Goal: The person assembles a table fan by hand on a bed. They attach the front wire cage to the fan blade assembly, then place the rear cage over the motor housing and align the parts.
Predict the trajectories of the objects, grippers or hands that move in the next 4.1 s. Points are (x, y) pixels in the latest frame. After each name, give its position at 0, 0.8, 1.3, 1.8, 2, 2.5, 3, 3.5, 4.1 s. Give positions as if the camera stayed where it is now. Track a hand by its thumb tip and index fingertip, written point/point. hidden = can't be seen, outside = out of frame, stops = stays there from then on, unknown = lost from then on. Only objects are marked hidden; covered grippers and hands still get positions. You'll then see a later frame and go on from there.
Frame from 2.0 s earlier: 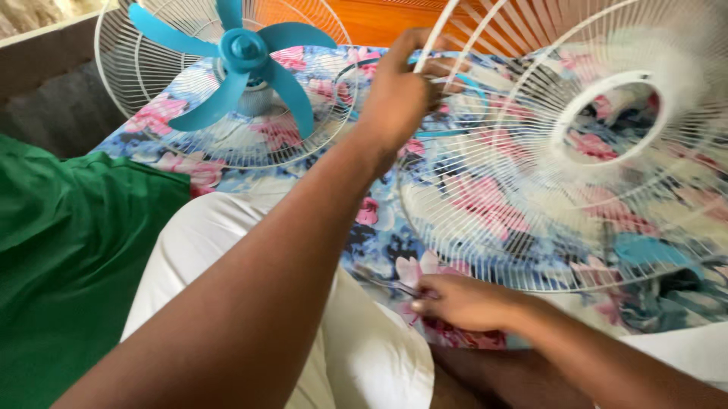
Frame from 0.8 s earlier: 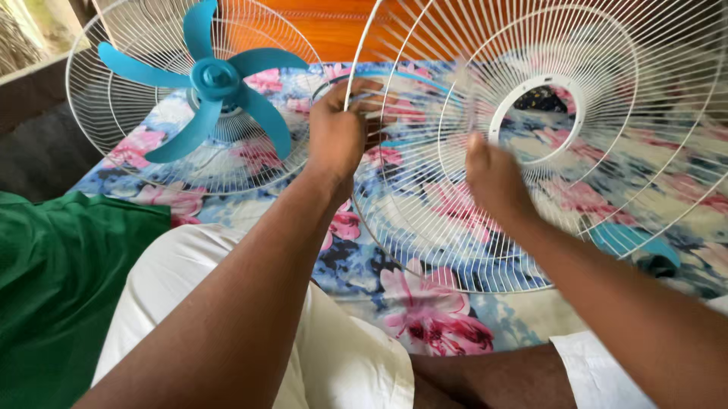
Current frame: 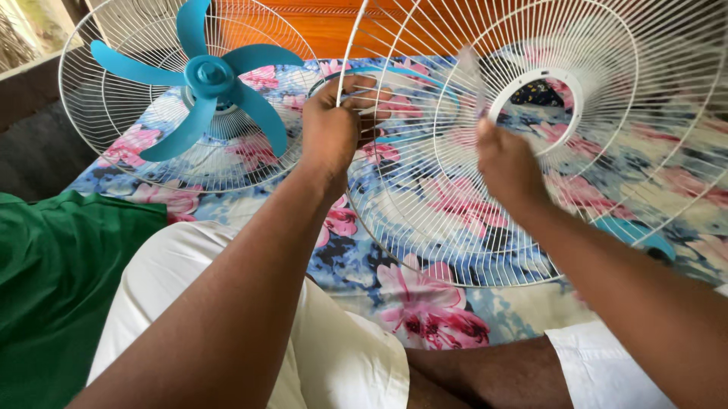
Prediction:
white wire fan grille: (535, 114) (537, 117) (552, 118) (586, 126) (587, 126) (585, 126) (583, 128) (585, 119) (586, 117)
purple and white toothbrush: (479, 97) (488, 124) (555, 61) (577, 48) (570, 50) (581, 52) (578, 54) (565, 50) (564, 48)
left hand: (353, 113)/(373, 88) (356, 119)/(377, 83) (375, 113)/(394, 79) (410, 112)/(428, 77) (413, 114)/(432, 75) (418, 116)/(435, 76) (419, 117)/(436, 77) (417, 119)/(434, 80) (424, 118)/(437, 82)
right hand: (481, 125)/(484, 163) (498, 146)/(509, 184) (520, 91)/(523, 105) (530, 67)/(543, 69) (525, 65)/(536, 75) (529, 60)/(535, 72) (529, 69)/(531, 81) (518, 90)/(524, 86) (516, 88)/(526, 84)

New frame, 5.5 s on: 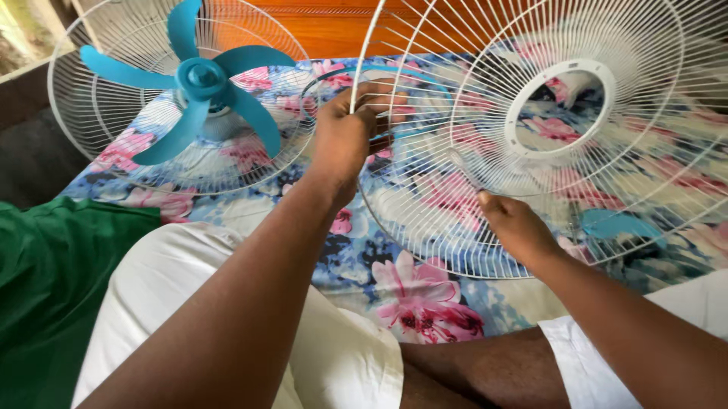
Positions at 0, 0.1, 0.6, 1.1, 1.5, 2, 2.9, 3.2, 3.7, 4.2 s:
white wire fan grille: (560, 111) (556, 108) (546, 111) (553, 115) (559, 116) (540, 110) (545, 113) (545, 113) (517, 110) (504, 115)
purple and white toothbrush: (473, 183) (469, 184) (428, 218) (435, 90) (443, 130) (452, 173) (498, 126) (617, 104) (529, 187) (542, 172)
left hand: (373, 114)/(395, 90) (378, 110)/(397, 89) (375, 117)/(393, 97) (374, 121)/(396, 100) (370, 125)/(392, 104) (365, 124)/(387, 102) (372, 142)/(394, 103) (371, 145)/(390, 104) (349, 143)/(370, 110) (341, 137)/(361, 108)
right hand: (476, 200)/(476, 216) (480, 199)/(484, 222) (439, 228)/(452, 252) (434, 117)/(447, 152) (471, 180)/(476, 214) (466, 187)/(474, 220) (506, 145)/(508, 176) (601, 122)/(583, 145) (542, 201)/(552, 202) (527, 204)/(529, 193)

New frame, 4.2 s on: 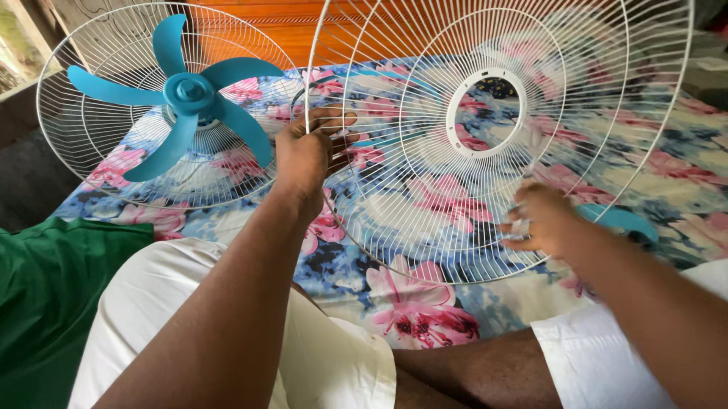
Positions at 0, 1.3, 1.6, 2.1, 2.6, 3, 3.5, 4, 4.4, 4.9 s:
white wire fan grille: (487, 116) (458, 195) (456, 203) (457, 215) (454, 220) stops
purple and white toothbrush: (530, 170) (581, 157) (515, 154) (461, 185) (516, 178) (540, 197) (456, 203) (495, 197) (458, 194) (523, 198)
left hand: (329, 142)/(347, 113) (393, 265)/(439, 209) (408, 289)/(428, 238) (440, 270)/(424, 216) (421, 266)/(375, 208) (413, 261)/(357, 215) (415, 267)/(362, 223) (406, 268)/(366, 245) stops
right hand: (517, 202)/(518, 192) (563, 178)/(560, 183) (503, 178)/(499, 173) (457, 204)/(459, 197) (512, 182)/(511, 186) (540, 206)/(529, 199) (467, 219)/(456, 209) (499, 209)/(485, 200) (473, 207)/(459, 198) (528, 205)/(517, 198)

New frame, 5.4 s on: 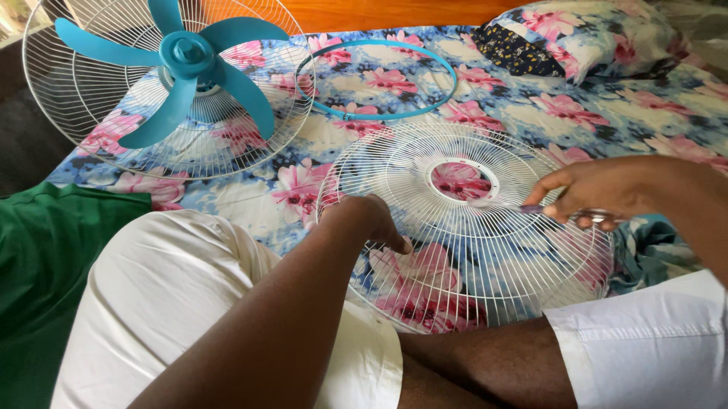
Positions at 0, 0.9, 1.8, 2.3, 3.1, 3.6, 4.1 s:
purple and white toothbrush: (540, 209) (535, 203) (535, 188) (533, 202) (490, 178) (477, 221) (424, 186)
right hand: (547, 219)/(530, 208) (536, 213)/(520, 203) (537, 199)/(529, 191) (534, 215)/(527, 203) (490, 186)/(485, 181) (474, 230)/(464, 217) (423, 196)/(419, 181)

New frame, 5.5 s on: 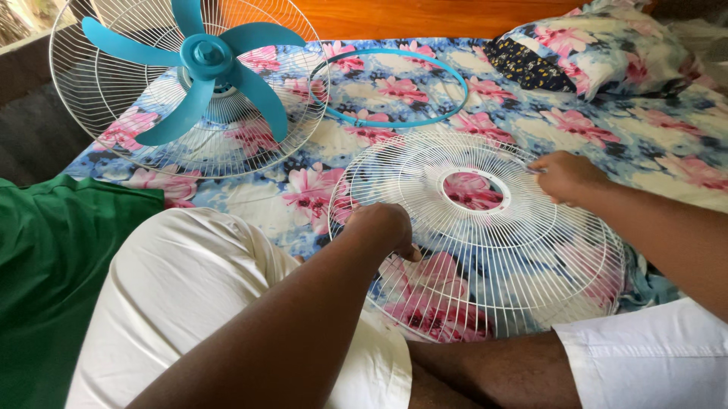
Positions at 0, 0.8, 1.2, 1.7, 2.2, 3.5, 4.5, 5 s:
white wire fan grille: (475, 216) (476, 216) (477, 218) (497, 219) (484, 217) (622, 130) (571, 137) (571, 137)
purple and white toothbrush: (535, 169) (563, 233) (599, 242) (551, 222) (634, 238) (684, 152) (486, 148) (477, 21)
fan head with blue blades and cage: (206, 59) (206, 59) (206, 59) (206, 59) (206, 59) (206, 59) outside (339, 11)
left hand: (419, 261)/(388, 235) (417, 261)/(387, 243) (416, 261)/(388, 238) (433, 224)/(390, 218) (354, 196)/(333, 206) (406, 183)/(399, 189) (295, 142)/(295, 143) (234, 92)/(237, 91)
right hand: (537, 182)/(529, 172) (561, 249)/(545, 228) (581, 246)/(568, 231) (539, 225)/(535, 221) (608, 226)/(604, 231) (650, 150)/(638, 155) (465, 154)/(459, 146) (484, 1)/outside

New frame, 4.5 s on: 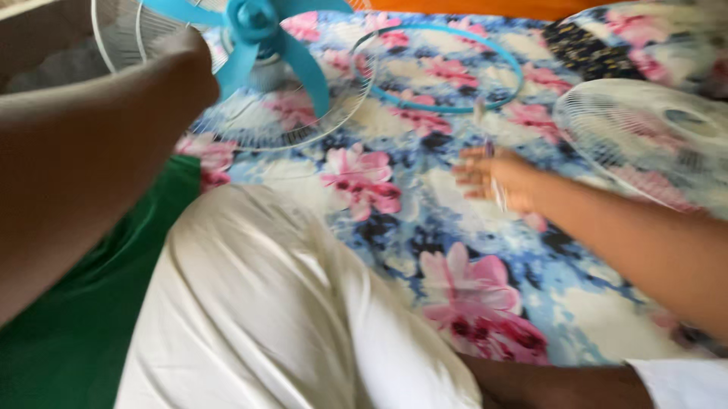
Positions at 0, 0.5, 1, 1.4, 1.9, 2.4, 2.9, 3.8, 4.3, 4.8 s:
purple and white toothbrush: (491, 159) (478, 37) (473, 122) (504, 208) (517, 183) (553, 151) (623, 185) hidden hidden hidden
fan head with blue blades and cage: (253, 23) (346, 33) (342, 31) (361, 121) (359, 131) (387, 109) (458, 135) stops
left hand: (305, 157)/(304, 158) (246, 111)/(250, 110) (209, 68)/(218, 55) (253, 194)/(253, 191) (227, 125)/(216, 146) (230, 117)/(240, 121) (305, 136)/(313, 135) (334, 113)/(325, 117) (367, 125)/(371, 137) (368, 127)/(374, 139)
right hand: (471, 166)/(464, 158) (485, 18)/(480, 16) (455, 121)/(466, 96) (479, 218)/(486, 192) (497, 191)/(497, 181) (529, 163)/(529, 120) (612, 177)/(614, 157) (466, 129)/(489, 121) (455, 135)/(474, 124) (455, 142)/(472, 126)

